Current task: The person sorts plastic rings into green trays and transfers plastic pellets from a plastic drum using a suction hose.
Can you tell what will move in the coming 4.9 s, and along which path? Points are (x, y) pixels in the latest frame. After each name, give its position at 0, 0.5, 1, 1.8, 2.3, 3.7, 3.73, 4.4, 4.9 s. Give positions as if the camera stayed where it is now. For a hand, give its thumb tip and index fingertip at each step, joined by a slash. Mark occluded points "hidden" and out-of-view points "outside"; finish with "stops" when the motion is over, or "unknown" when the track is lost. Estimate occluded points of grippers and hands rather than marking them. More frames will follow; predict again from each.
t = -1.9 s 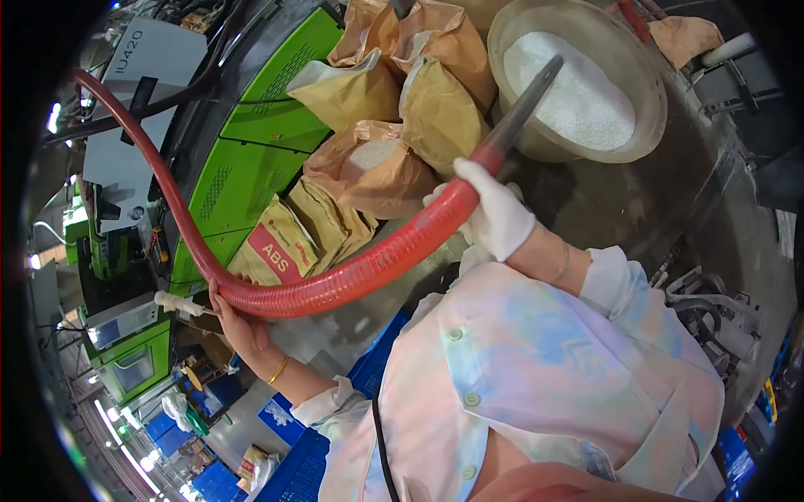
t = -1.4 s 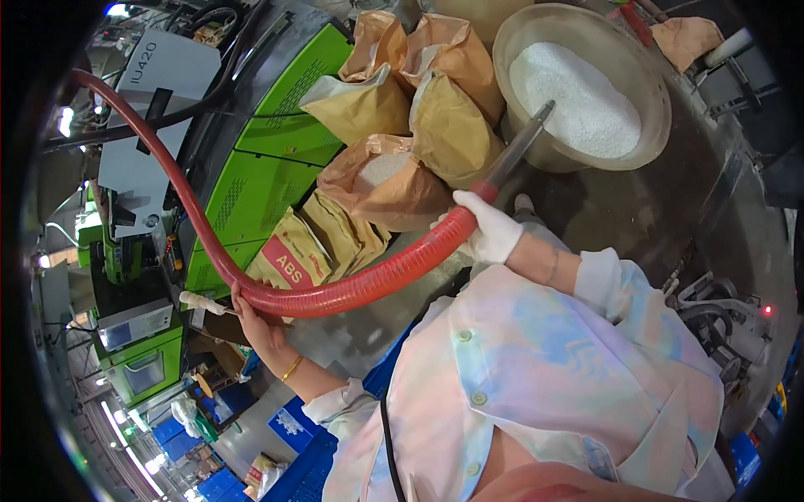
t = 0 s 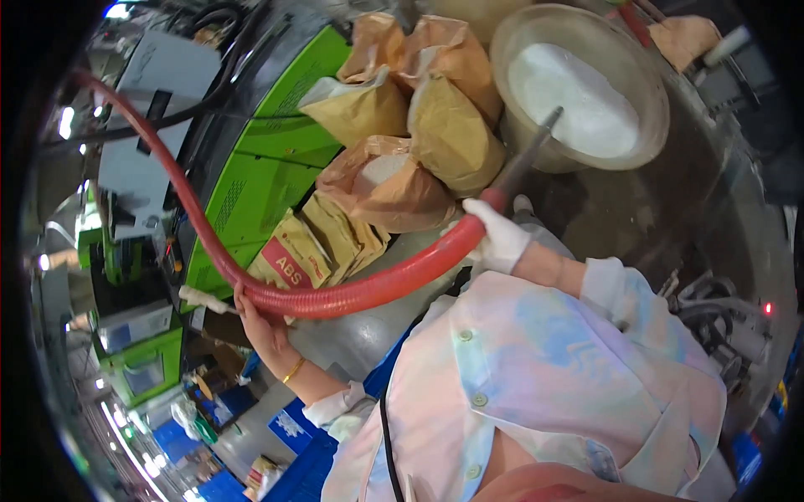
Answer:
red suction hose with metal nozzle: (332, 300) (346, 257) (402, 171) (457, 101) (467, 89) (474, 75) (474, 75) (476, 77) (461, 87)
thin rod with cloth-wrapped end: (214, 302) (233, 262) (259, 184) (321, 82) (341, 60) (377, 34) (378, 33) (394, 35) (378, 56)
left hand: (244, 291)/(247, 275) (268, 255)/(273, 240) (303, 180)/(307, 161) (364, 91)/(362, 81) (383, 72)/(381, 64) (415, 48)/(412, 44) (417, 47)/(414, 44) (431, 48)/(429, 43) (412, 65)/(411, 59)
right hand: (473, 200)/(463, 216) (524, 154)/(513, 166) (556, 101)/(544, 114) (569, 80)/(560, 92) (572, 77)/(564, 87) (577, 74)/(571, 83) (577, 74)/(572, 84) (577, 76)/(573, 85) (568, 79)/(563, 89)

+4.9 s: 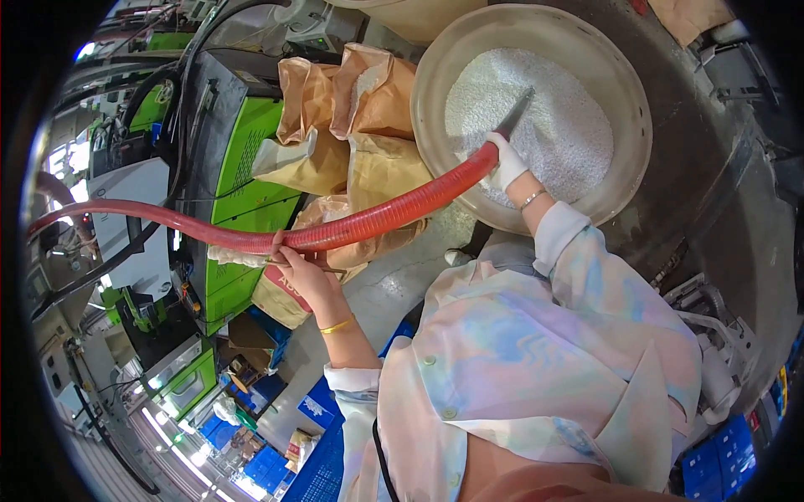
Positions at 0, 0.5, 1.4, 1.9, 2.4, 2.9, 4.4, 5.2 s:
red suction hose with metal nozzle: (334, 233) (334, 230) (340, 220) (341, 212) (344, 203) (344, 204) (343, 199) (341, 197)
thin rod with cloth-wrapped end: (249, 259) (253, 254) (261, 243) (262, 233) (266, 220) (270, 217) (278, 207) (287, 204)
left hand: (280, 247)/(278, 233) (285, 240)/(283, 227) (290, 232)/(290, 219) (293, 222)/(293, 210) (300, 210)/(301, 199) (302, 206)/(302, 195) (309, 197)/(309, 186) (318, 200)/(316, 190)
right hand: (488, 131)/(483, 143) (485, 130)/(482, 140) (485, 127)/(481, 138) (489, 122)/(488, 133) (495, 117)/(492, 127) (493, 117)/(492, 126) (491, 113)/(489, 122) (490, 119)/(481, 130)

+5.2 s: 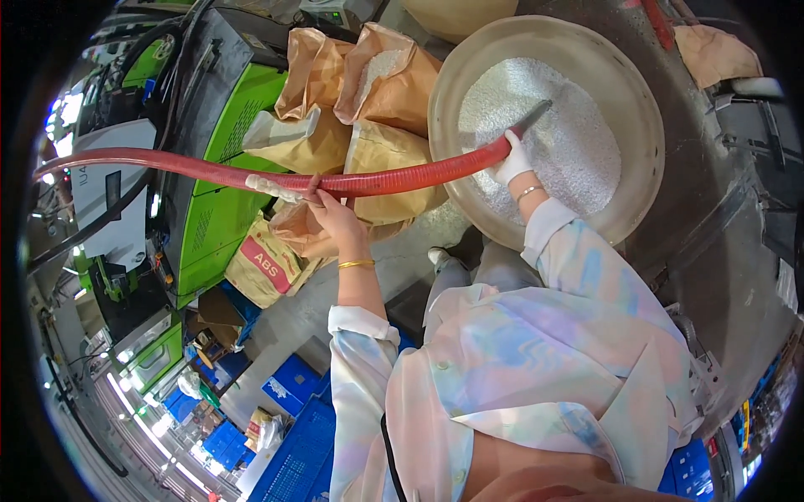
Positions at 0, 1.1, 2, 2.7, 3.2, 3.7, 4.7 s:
red suction hose with metal nozzle: (337, 186) (337, 183) (332, 178) (306, 136) (306, 136) (306, 136) hidden
thin rod with cloth-wrapped end: (284, 192) (304, 186) (312, 244) (345, 326) (327, 333) (287, 351) (220, 367)
left hand: (318, 191)/(317, 180) (340, 192)/(341, 178) (343, 249)/(342, 239) (362, 329)/(364, 323) (341, 339)/(342, 334) (287, 345)/(291, 336) (257, 384)/(265, 376)
right hand: (508, 129)/(496, 138) (497, 135)/(481, 144) (502, 141)/(477, 152) (428, 278)/(436, 276) (357, 284)/(370, 289) (242, 320)/(257, 321) (218, 363)/(221, 364)

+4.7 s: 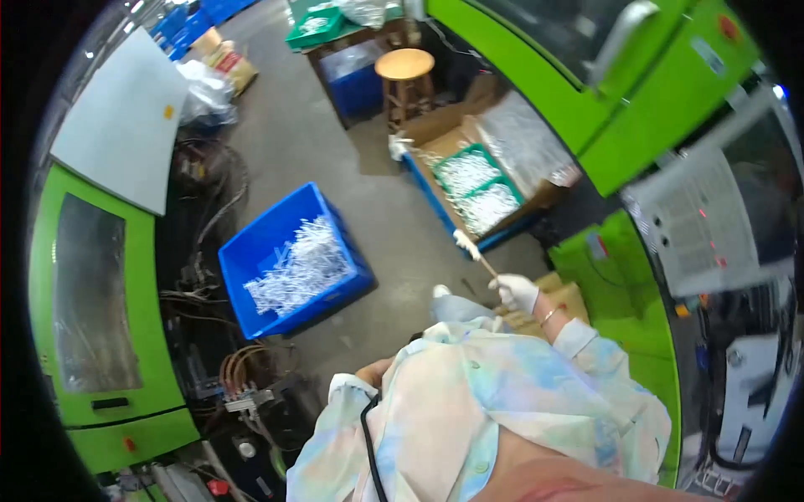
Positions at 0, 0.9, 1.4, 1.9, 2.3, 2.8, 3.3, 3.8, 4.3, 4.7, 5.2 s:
thin rod with cloth-wrapped end: (474, 252) (379, 66) (368, 33) (381, 39) (374, 35) outside outside outside outside (357, 2) (357, 6)
bunch of white plastic rings: hidden hidden hidden hidden hidden (307, 19) (313, 24) (314, 27) (318, 27) (323, 37) (334, 30)
left hand: (413, 358)/(412, 352) (326, 50)/(323, 61) (309, 14)/(310, 17) (328, 15)/(324, 15) (319, 17)/(315, 13) (310, 20)/(308, 16) (312, 30)/(314, 24) (314, 28)/(313, 28) (317, 28)/(318, 27) (321, 36)/(324, 35) (334, 31)/(336, 27)
right hand: (498, 278)/(491, 286) (387, 75)/(382, 81) (366, 41)/(364, 46) (366, 46)/(359, 49) (359, 42)/(353, 45) outside outside outside (345, 8)/(343, 11) (344, 11)/(341, 14) (343, 14)/(342, 18)

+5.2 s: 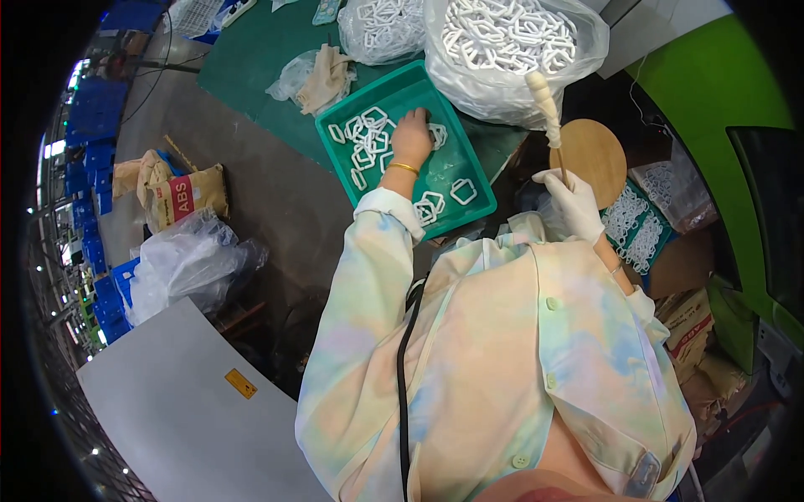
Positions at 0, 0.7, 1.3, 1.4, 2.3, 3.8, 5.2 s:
thin rod with cloth-wrapped end: (550, 123) (509, 102) (468, 87) (491, 92) (499, 76) (619, 95) (557, 132)
bunch of white plastic rings: (430, 131) (438, 115) (480, 135) (463, 125) (484, 128) hidden hidden
left hand: (429, 131)/(426, 119) (438, 115)/(443, 106) (478, 135)/(484, 118) (468, 123)/(476, 114) (476, 126)/(499, 113) (500, 57)/(506, 26) (381, 152)/(380, 140)
right hand: (546, 175)/(537, 177) (524, 153)/(518, 157) (505, 143)/(507, 139) (524, 140)/(517, 140) (522, 139)/(534, 132) (626, 138)/(615, 145) (577, 172)/(571, 180)

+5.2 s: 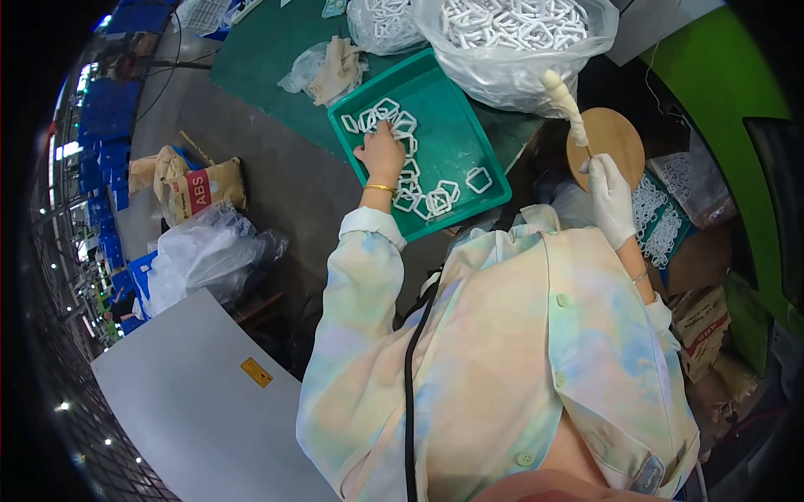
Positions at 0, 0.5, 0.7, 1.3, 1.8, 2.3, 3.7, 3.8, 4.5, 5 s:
thin rod with cloth-wrapped end: (573, 120) (559, 120) (558, 121) (556, 124) (538, 129) (533, 92) (574, 52) (547, 51) (620, 81) (641, 96)
bunch of white plastic rings: (383, 117) (390, 112) (388, 109) (413, 99) (428, 106) (487, 106) (516, 109) (515, 109) (473, 46) hidden
left hand: (395, 141)/(394, 130) (392, 114)/(382, 105) (389, 108)/(385, 106) (411, 103)/(400, 93) (428, 108)/(422, 99) (487, 107)/(495, 88) (507, 95)/(529, 75) (506, 96)/(525, 72) (481, 45)/(469, 4) outside
right hand: (594, 161)/(588, 170) (583, 159)/(578, 168) (581, 160)/(577, 170) (581, 164)/(577, 172) (564, 166)/(558, 168) (542, 142)/(543, 133) (547, 122)/(570, 109) (539, 132)/(563, 118) (628, 127)/(615, 136) (644, 140)/(631, 146)

